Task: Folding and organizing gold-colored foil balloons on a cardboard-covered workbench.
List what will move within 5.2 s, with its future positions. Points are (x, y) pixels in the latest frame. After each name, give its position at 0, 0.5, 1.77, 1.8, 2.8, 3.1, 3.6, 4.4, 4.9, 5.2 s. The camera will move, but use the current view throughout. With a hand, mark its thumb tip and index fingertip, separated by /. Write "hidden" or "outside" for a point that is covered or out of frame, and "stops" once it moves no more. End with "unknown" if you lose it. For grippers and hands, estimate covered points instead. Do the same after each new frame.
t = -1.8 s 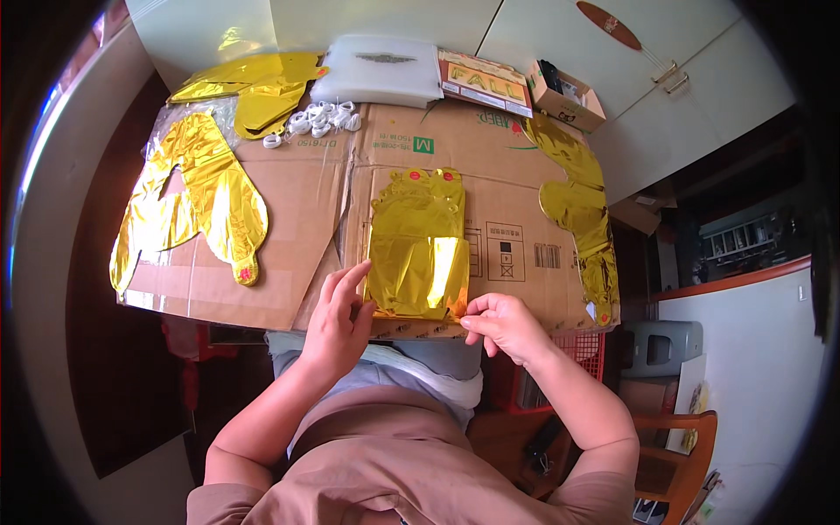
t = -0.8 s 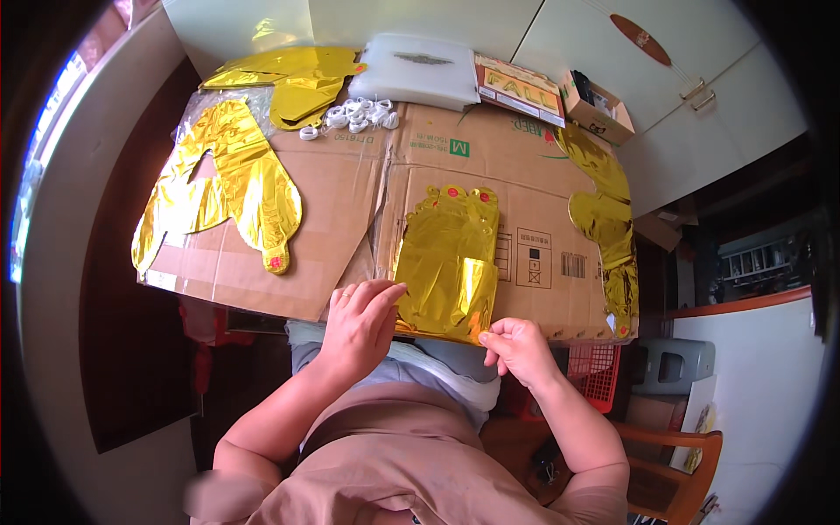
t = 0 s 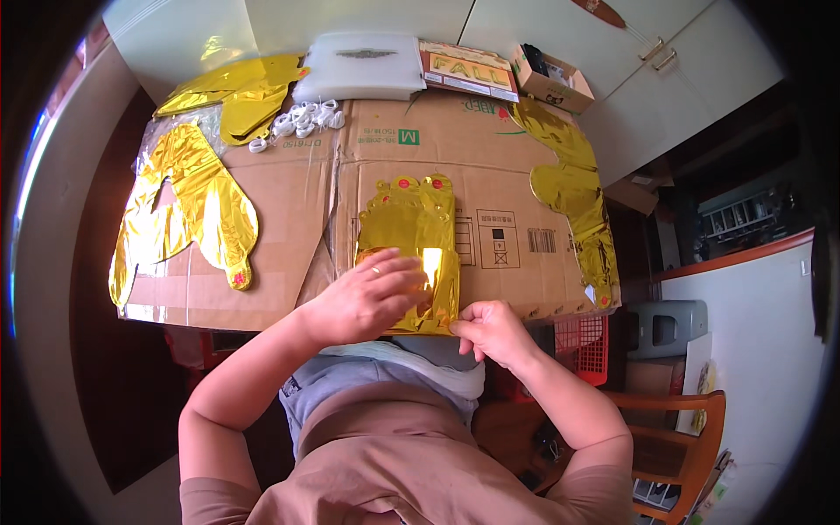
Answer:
stack of gold foil letter balloons: (411, 252) (408, 249) (406, 260) (407, 262) (408, 270) (410, 267) (415, 250) (416, 269) (425, 239) (419, 235)
left hand: (402, 315)/(427, 293) (425, 309)/(455, 290) (362, 343)/(390, 280) (364, 345)/(391, 281) (347, 296)/(364, 282) (358, 292)/(369, 268) (358, 277)/(368, 223) (377, 290)/(382, 275) (376, 263)/(365, 235) (375, 264)/(358, 205)
right hand: (452, 325)/(454, 332) (449, 325)/(452, 331) (462, 279)/(447, 260) (462, 281)/(446, 262) (457, 287)/(454, 271) (455, 278)/(454, 269) (458, 274)/(455, 265) (458, 293)/(456, 281) (458, 274)/(461, 270) (457, 274)/(460, 277)

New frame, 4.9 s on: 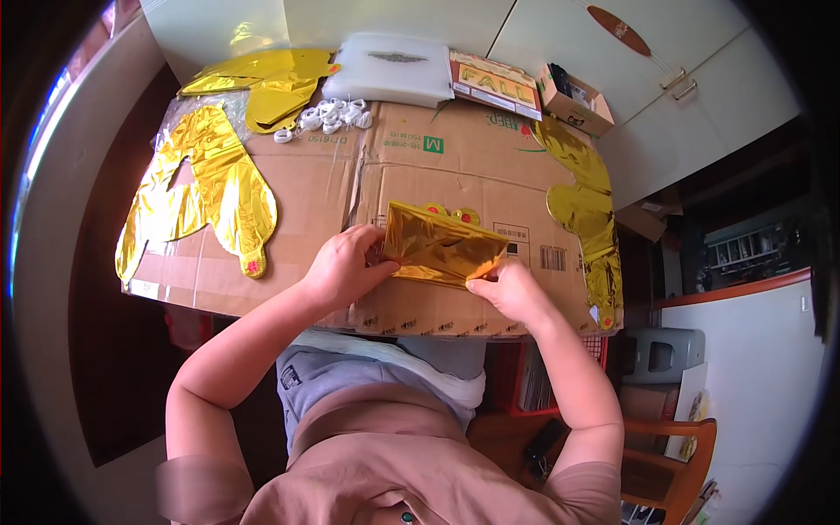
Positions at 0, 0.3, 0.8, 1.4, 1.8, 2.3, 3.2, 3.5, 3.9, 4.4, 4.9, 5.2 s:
left hand: (391, 265)/(382, 235) (390, 265)/(378, 205) (388, 268)/(379, 204) (386, 269)/(379, 206) (385, 270)/(380, 206) (386, 270)/(379, 206) (384, 270)/(378, 206) (387, 265)/(375, 203) (386, 267)/(387, 209) (441, 265)/(449, 220) (431, 271)/(407, 214) (452, 270)/(441, 211)
right hand: (469, 283)/(472, 280) (469, 283)/(471, 286) (483, 269)/(478, 281) (473, 277)/(481, 285) (474, 278)/(478, 283) (485, 279)/(477, 280) (487, 280)/(477, 276) (475, 272)/(476, 269) (478, 267)/(485, 253) (451, 258)/(471, 213) (438, 263)/(462, 214) (443, 264)/(464, 214)

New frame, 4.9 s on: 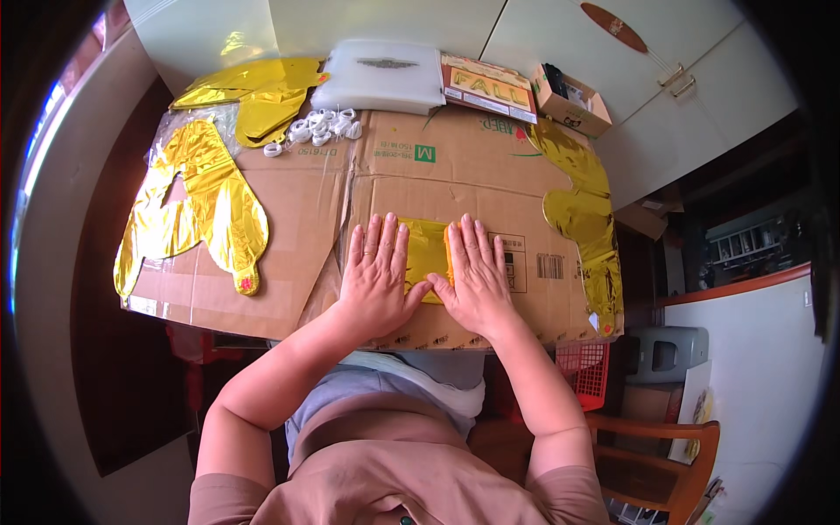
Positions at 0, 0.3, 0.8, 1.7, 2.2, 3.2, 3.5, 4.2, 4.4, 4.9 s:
stack of gold foil letter balloons: (428, 260) (443, 258) (438, 259) (431, 260) (413, 259) stops
left hand: (426, 283)/(400, 226) (447, 282)/(434, 222) (442, 284)/(422, 223) (432, 279)/(400, 218) (357, 282)/(340, 220) (377, 298)/(361, 254) (371, 298)/(363, 256) (358, 267)/(358, 240) (368, 278)/(367, 250) (385, 297)/(390, 260)
right hand: (433, 275)/(457, 223) (438, 275)/(459, 223) (461, 268)/(470, 226) unknown

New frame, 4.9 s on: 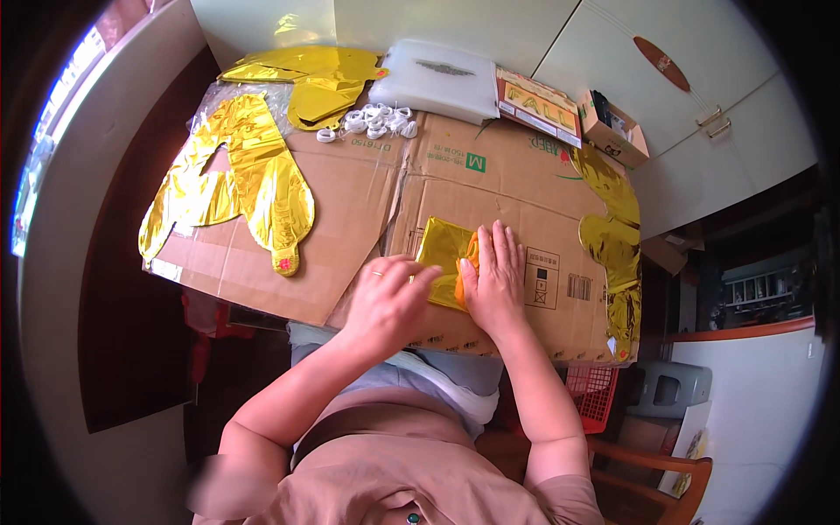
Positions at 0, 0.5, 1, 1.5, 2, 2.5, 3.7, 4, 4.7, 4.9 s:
left hand: (423, 297)/(434, 261) (459, 290)/(445, 235) (466, 282)/(464, 236) (449, 282)/(450, 233) (447, 279)/(441, 223) (429, 294)/(420, 252) (431, 300)/(426, 276) (422, 289)/(394, 232) (412, 281)/(416, 262) (408, 280)/(413, 256)
right hand: (465, 263)/(485, 227) (461, 263)/(485, 227) (458, 263)/(483, 225) (532, 273)/(532, 260) (507, 288)/(503, 280) (474, 239)/(484, 221) (438, 225)/(450, 227) (473, 242)/(474, 240) (523, 302)/(520, 278) (505, 299)/(504, 281)

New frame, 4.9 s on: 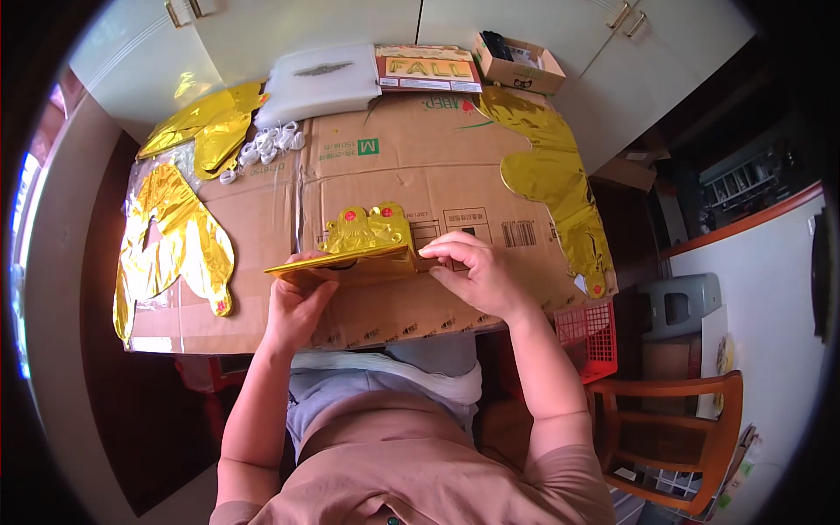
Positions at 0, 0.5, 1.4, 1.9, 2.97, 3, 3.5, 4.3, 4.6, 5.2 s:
stack of gold foil letter balloons: (357, 253) (356, 255) (356, 259) (356, 268) (366, 256) (368, 259) (371, 270) (372, 258) (375, 262) (384, 339)
left hand: (332, 284)/(328, 260) (331, 285)/(323, 243) (334, 285)/(325, 241) (335, 287)/(327, 246) (333, 277)/(335, 251) (335, 276)/(336, 249) (311, 270)/(316, 273) (345, 287)/(351, 279) (336, 329)/(338, 309) (360, 393)/(355, 372)
right hand: (434, 272)/(425, 254) (418, 274)/(409, 259) (409, 281)/(409, 271) (406, 289)/(399, 281) (408, 265)/(396, 251) (410, 262)/(397, 249) (422, 263)/(409, 251) (433, 276)/(432, 262) (418, 313)/(419, 295) (415, 385)/(416, 372)

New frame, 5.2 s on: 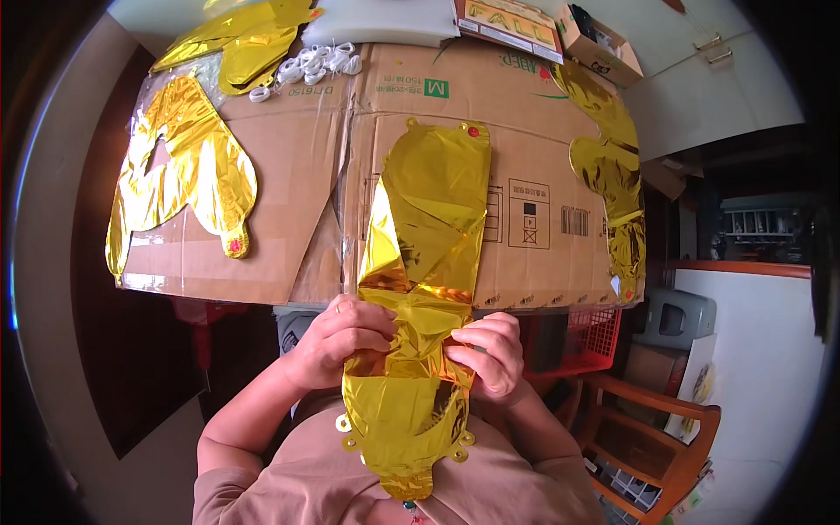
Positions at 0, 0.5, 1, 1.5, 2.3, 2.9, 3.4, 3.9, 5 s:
stack of gold foil letter balloons: (423, 308) (419, 313) (421, 312) (419, 309) (420, 308) (423, 305) (442, 180) (455, 181) (479, 183)
left hand: (387, 363)/(389, 343) (390, 365)/(401, 329) (386, 356)/(394, 319) (379, 340)/(379, 294) (386, 350)/(387, 338) (387, 352)/(391, 337) (400, 210)/(419, 183) (408, 190)/(420, 174) (417, 178)/(424, 161)
right hand: (446, 362)/(452, 350) (449, 360)/(452, 347) (452, 358)/(456, 348) (455, 356)/(460, 346) (454, 353)/(459, 345) (460, 351)/(461, 340) (501, 212)/(495, 194) (516, 213)/(518, 184) (606, 178)/(595, 192)

